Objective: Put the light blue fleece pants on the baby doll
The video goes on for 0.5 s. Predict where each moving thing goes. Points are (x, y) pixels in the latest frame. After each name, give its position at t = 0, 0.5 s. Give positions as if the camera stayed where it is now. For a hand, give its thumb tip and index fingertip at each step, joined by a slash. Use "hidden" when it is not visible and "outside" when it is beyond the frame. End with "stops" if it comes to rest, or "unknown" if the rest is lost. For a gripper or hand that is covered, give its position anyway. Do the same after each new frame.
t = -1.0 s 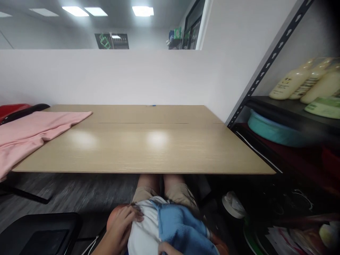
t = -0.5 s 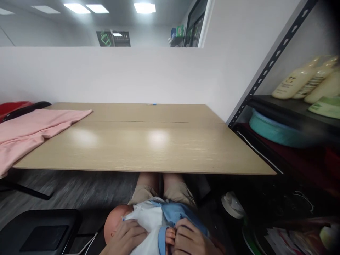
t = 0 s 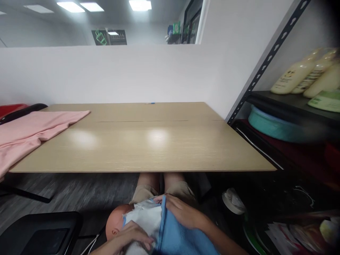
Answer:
light blue fleece pants: (183, 235) (179, 228)
left hand: (141, 246)/(148, 250) (145, 198)/(139, 207)
right hand: (164, 202)/(152, 202) (149, 206)/(146, 201)

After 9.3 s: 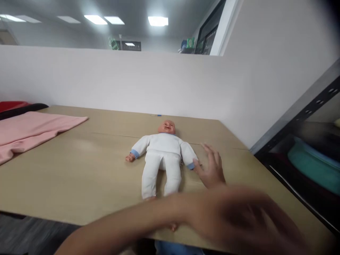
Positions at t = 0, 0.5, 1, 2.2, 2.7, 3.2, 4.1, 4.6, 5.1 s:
light blue fleece pants: (178, 249) outside outside (175, 215) (166, 182) (168, 169) (169, 163) (166, 195) (167, 181)
right hand: (196, 159)/(200, 146) outside unknown

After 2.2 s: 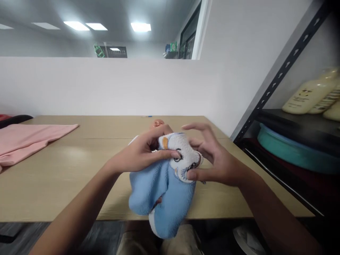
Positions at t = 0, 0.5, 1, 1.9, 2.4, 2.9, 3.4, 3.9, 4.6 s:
light blue fleece pants: (165, 183) (158, 166) (160, 157) (160, 152) (160, 179) (161, 170) (161, 177) (159, 199) (159, 188)
left hand: (178, 154)/(170, 149) (159, 135)/(161, 135) (149, 139)/(150, 143) (156, 153)/(158, 146) (146, 175)/(146, 170) (149, 162)/(149, 158) (142, 165)/(142, 158) (141, 188)/(143, 180) (140, 178)/(141, 165)
right hand: (183, 176)/(180, 136) (165, 160)/(156, 146) (164, 154)/(154, 152) (158, 151)/(157, 140) (162, 171)/(161, 167) (162, 160)/(161, 155) (155, 167)/(160, 171) unknown

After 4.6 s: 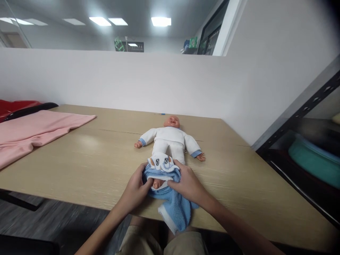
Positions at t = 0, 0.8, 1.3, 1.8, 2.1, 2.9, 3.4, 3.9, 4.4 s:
light blue fleece pants: (171, 190) (175, 175) (177, 176) (178, 176) (181, 177) (180, 175) (179, 170) (179, 167) (179, 167)
left hand: (152, 176)/(153, 164) (158, 170)/(162, 164) (163, 147)/(161, 143) (182, 150)/(182, 150) (180, 168)/(182, 163) (181, 163)/(181, 164) (177, 162)/(183, 164) (174, 168)/(179, 166) (181, 171)/(188, 163)
right hand: (170, 179)/(164, 165) (172, 169)/(171, 155) (191, 158)/(182, 155) (189, 163)/(181, 158) (193, 166)/(187, 164) (196, 180)/(185, 178) (193, 170)/(182, 172) (197, 162)/(191, 169) (190, 159)/(191, 154)

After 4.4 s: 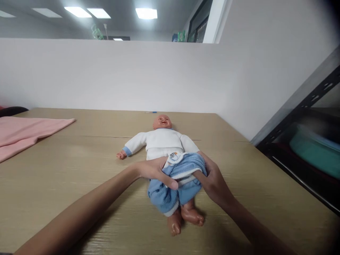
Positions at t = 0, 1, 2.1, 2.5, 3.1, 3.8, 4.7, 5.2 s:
light blue fleece pants: (175, 181) (179, 210) (167, 184) (166, 182) (167, 176) (166, 177) (164, 172) (165, 175)
left hand: (178, 190)/(186, 174) (173, 208)/(176, 188) (160, 184)/(163, 171) (155, 169)/(154, 167) (151, 151)/(147, 155) (147, 153)/(145, 153) (145, 149)/(147, 148) (142, 164)/(148, 151)
right hand: (188, 169)/(189, 161) (196, 226)/(199, 214) (190, 188)/(187, 176) (187, 166)/(183, 166) (178, 154)/(181, 159) (182, 155)/(183, 158) unknown

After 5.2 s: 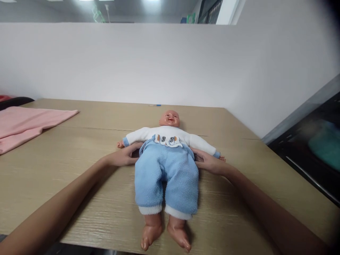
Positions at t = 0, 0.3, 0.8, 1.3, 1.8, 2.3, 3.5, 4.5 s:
light blue fleece pants: (167, 171) (163, 161) (168, 168) (167, 163) (166, 167) (167, 168) (168, 170) (166, 172)
left hand: (143, 159)/(150, 146) (144, 147)/(147, 143) (144, 145)/(146, 144) (148, 136)/(147, 139) (149, 136)/(149, 140) (148, 141)/(149, 141) (143, 138)/(142, 138) (134, 128)/(134, 131)
right hand: (188, 160)/(182, 152) (187, 149)/(179, 148) (194, 151)/(192, 147) (188, 138)/(188, 139) (182, 142)/(184, 145) (189, 143)/(186, 142) unknown

